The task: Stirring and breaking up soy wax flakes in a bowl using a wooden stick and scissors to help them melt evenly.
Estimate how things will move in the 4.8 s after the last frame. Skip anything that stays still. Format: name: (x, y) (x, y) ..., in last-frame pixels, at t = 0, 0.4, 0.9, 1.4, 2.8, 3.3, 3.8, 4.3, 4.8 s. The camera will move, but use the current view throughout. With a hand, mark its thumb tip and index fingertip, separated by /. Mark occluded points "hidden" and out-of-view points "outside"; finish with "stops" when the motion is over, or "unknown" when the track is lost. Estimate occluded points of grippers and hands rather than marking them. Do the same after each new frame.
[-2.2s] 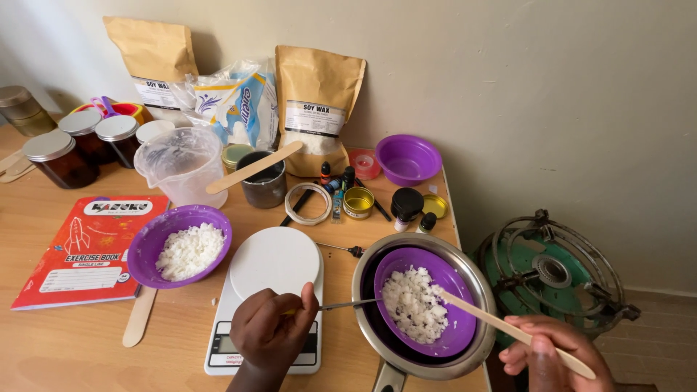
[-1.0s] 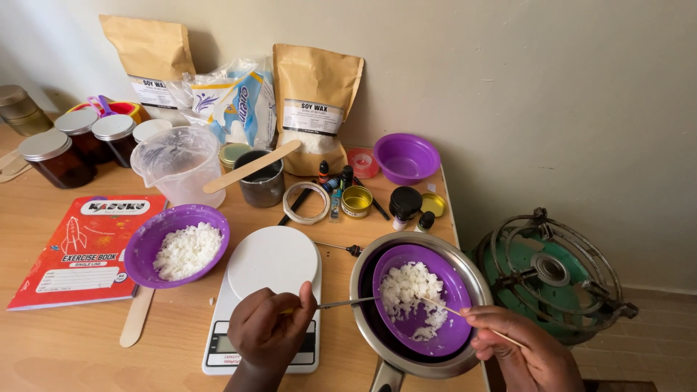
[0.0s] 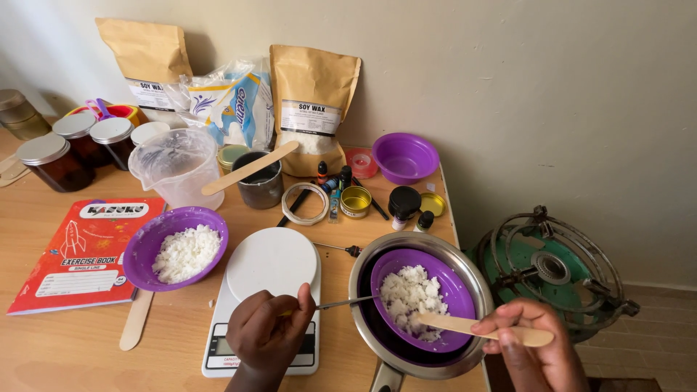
wooden craft stick: (482, 329) (459, 302) (472, 325) (494, 296) (470, 350) (471, 345) (453, 340) (454, 344) (456, 347)
yellow-handled scissors: (321, 307) (320, 307) (321, 307) (320, 307) (319, 309) (324, 306) (320, 308) (312, 310) (275, 285)
left hand: (306, 286)/(293, 309) (304, 286)/(291, 311) (305, 286)/(292, 310) (305, 287)/(292, 309) (304, 287)/(291, 312) (310, 292)/(294, 312) (305, 292)/(290, 318) (294, 289)/(282, 317) (243, 265)/(251, 286)
right hand: (504, 332)/(496, 317) (487, 314)/(480, 301) (498, 333)/(490, 321) (527, 300)/(518, 294) (490, 359)/(491, 351) (480, 363)/(479, 350) (468, 352)/(466, 343) stops

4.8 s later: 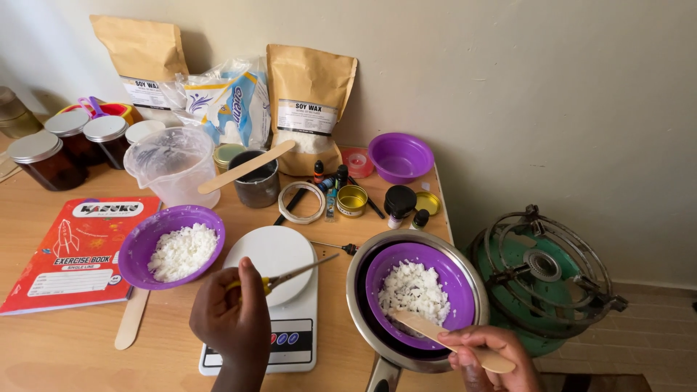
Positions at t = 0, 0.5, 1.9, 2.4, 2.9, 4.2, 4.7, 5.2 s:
wooden craft stick: (452, 341) (455, 345) (460, 346) (464, 350) (460, 346) (451, 343) (450, 338) (451, 336)
yellow-handled scissors: (274, 281) (266, 241) (270, 261) stops
wooden craft stick: (135, 308) (135, 308) (139, 311) (157, 339) (183, 380) (376, 271) (362, 268) (375, 275)
left hand: (242, 261)/(251, 282) (251, 252)/(254, 245) (145, 321)/(131, 327) unknown
right hand: (462, 351)/(462, 342) (469, 358)/(468, 348) (479, 359)/(476, 347) (480, 360)/(477, 350) (475, 362)/(469, 348) (467, 357)/(466, 347) (467, 354)/(463, 346) (475, 351)/(470, 334)

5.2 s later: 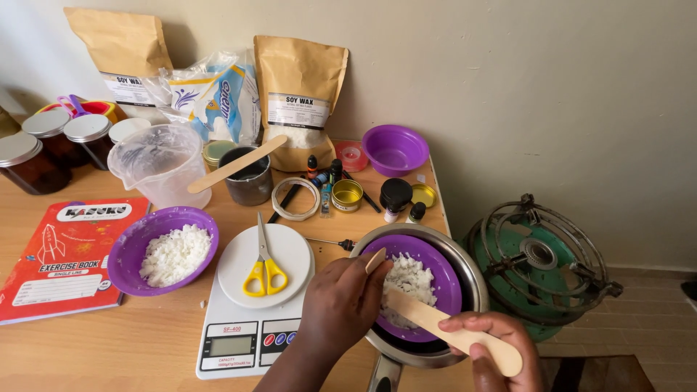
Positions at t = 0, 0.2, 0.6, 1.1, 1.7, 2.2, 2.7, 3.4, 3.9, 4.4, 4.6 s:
wooden craft stick: (452, 330) (439, 329) (438, 327) (448, 328) (489, 320) (507, 338) (475, 321) (493, 327) (463, 307) (475, 300) (474, 301)
wooden craft stick: (374, 272) (375, 272) (379, 273) (376, 272) (382, 273) (386, 276) (385, 273) (390, 278) (389, 275) (389, 277) (382, 271)
left hand: (387, 270)/(381, 255) (386, 269)/(381, 255) (389, 271)/(386, 258) (388, 270)/(385, 257) (394, 275)/(388, 258) (397, 277)/(393, 264) (395, 275)/(392, 260) (398, 280)/(398, 265) (395, 277)/(395, 263) (398, 278)/(396, 267) (394, 274)/(392, 261)
right hand: (476, 344)/(470, 327) (456, 342)/(448, 325) (456, 340)/(441, 322) (468, 347)/(459, 327) (510, 343)/(510, 327) (541, 343)/(536, 326) (493, 323)/(488, 314) (503, 322)/(499, 319) (471, 312)/(466, 306) (498, 311)/(497, 303) (502, 311)/(498, 304)

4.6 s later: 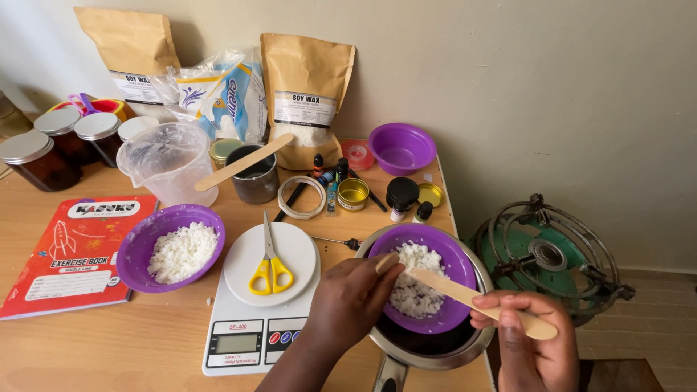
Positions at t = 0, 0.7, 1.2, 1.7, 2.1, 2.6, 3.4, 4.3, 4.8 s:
wooden craft stick: (480, 302) (495, 340) (465, 347) (512, 342) (512, 344) (504, 343) (504, 341) (509, 338) (519, 340)
yellow-handled scissors: (270, 259) (270, 259) (270, 259) (270, 259) (270, 259) (270, 259) (270, 260) (305, 277) (331, 306)
wooden craft stick: (387, 270) (342, 249) (334, 250) (302, 271) (206, 343) (240, 303) (235, 301) stops
purple bowl of wax flakes: (421, 279) (426, 300) stops
left hand: (399, 273)/(397, 260) (342, 231)/(342, 236) (329, 228)/(317, 216) (297, 245)/(297, 238) (192, 315)/(194, 315) (224, 323)/(266, 303) (302, 295)/(291, 268) (288, 283)/(279, 277) (299, 291)/(290, 281)
right hand: (509, 311)/(505, 305) (534, 367)/(533, 343) (483, 373)/(481, 353) (530, 370)/(529, 348) (541, 361)/(539, 350) (532, 361)/(529, 345) (539, 359)/(532, 344) (540, 356)/(534, 341) (554, 359)/(547, 343)

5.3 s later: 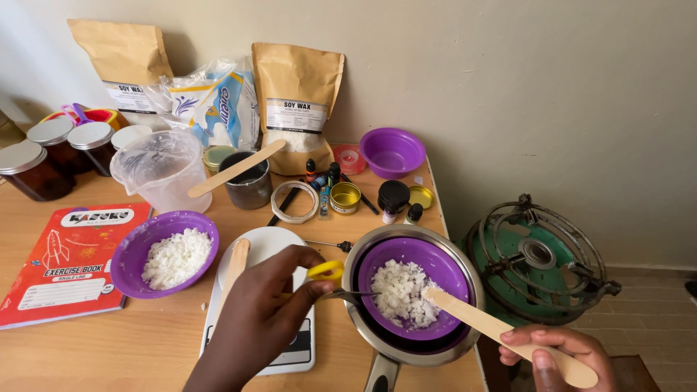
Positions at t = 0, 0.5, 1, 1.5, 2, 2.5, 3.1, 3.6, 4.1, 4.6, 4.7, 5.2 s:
wooden craft stick: (509, 335) (508, 334) (494, 324) (490, 329) (488, 329) (496, 316) (489, 292) (489, 305) (471, 298) (467, 288) (457, 291) (489, 292)
yellow-handled scissors: (333, 290) (335, 290) (336, 287) (345, 288) (346, 280) (348, 292) (347, 294) (340, 292) (342, 294) (335, 296) stops
purple bowl of wax flakes: (414, 289) (421, 289) (422, 285) (420, 289) (419, 286) (411, 283) (412, 286) (413, 283) (409, 273) (408, 278) (408, 276) (415, 284)
left hand: (328, 281)/(318, 277) (320, 281)/(317, 283) (310, 283)/(327, 281) (336, 277)/(352, 264) (332, 274)/(349, 269) (340, 290)/(349, 284) (331, 296)/(349, 285) (325, 295)/(340, 285) (323, 297)/(342, 287) (311, 289)/(332, 286) stops
right hand: (541, 352)/(536, 337) (539, 350)/(535, 337) (520, 339)/(518, 328) (516, 340)/(512, 330) (508, 342)/(507, 333) (519, 327)/(515, 316) (526, 298)/(514, 281) (527, 295)/(511, 283) (507, 300)/(498, 298) (502, 298)/(493, 288) (480, 303)/(475, 293) (517, 291)/(514, 278)

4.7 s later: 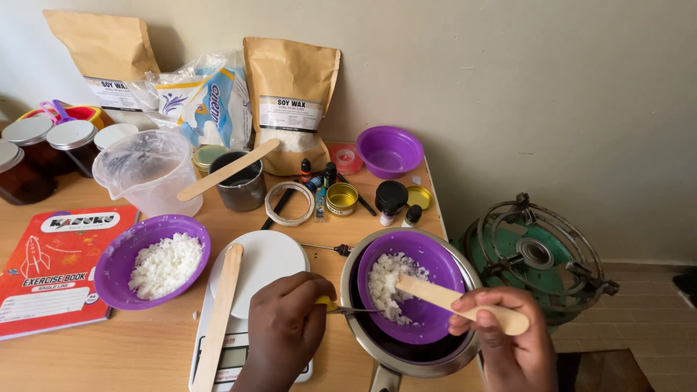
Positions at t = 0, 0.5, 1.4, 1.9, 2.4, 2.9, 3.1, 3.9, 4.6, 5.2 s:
wooden craft stick: (463, 303) (497, 304) (483, 290) (468, 315) (467, 313) (490, 331) (498, 335) (492, 330) (506, 317) (509, 316)
yellow-handled scissors: (335, 308) (336, 310) (338, 312) (341, 307) (337, 304) (335, 303) (343, 306) (349, 302) (345, 305) (343, 304)
purple bowl of wax flakes: (411, 286) (418, 294) (420, 296) (425, 311) (423, 307) (428, 309) (435, 309) (435, 302) (427, 295) (427, 292)
left hand: (311, 302)/(333, 296) (313, 303)/(335, 297) (313, 304)/(333, 299) (314, 307)/(336, 299) (309, 305)/(329, 298) (304, 305)/(328, 288) (320, 284)/(329, 273) (336, 270)/(333, 261) (328, 279)/(332, 265) (318, 283)/(293, 255)
right hand: (488, 316)/(481, 305) (527, 304)/(523, 288) (517, 293)/(517, 280) (493, 318)/(487, 294) (491, 324)/(493, 296) (522, 341)/(524, 314) (532, 348)/(533, 321) (523, 344)/(523, 318) (539, 332)/(543, 304) (537, 330)/(543, 300)

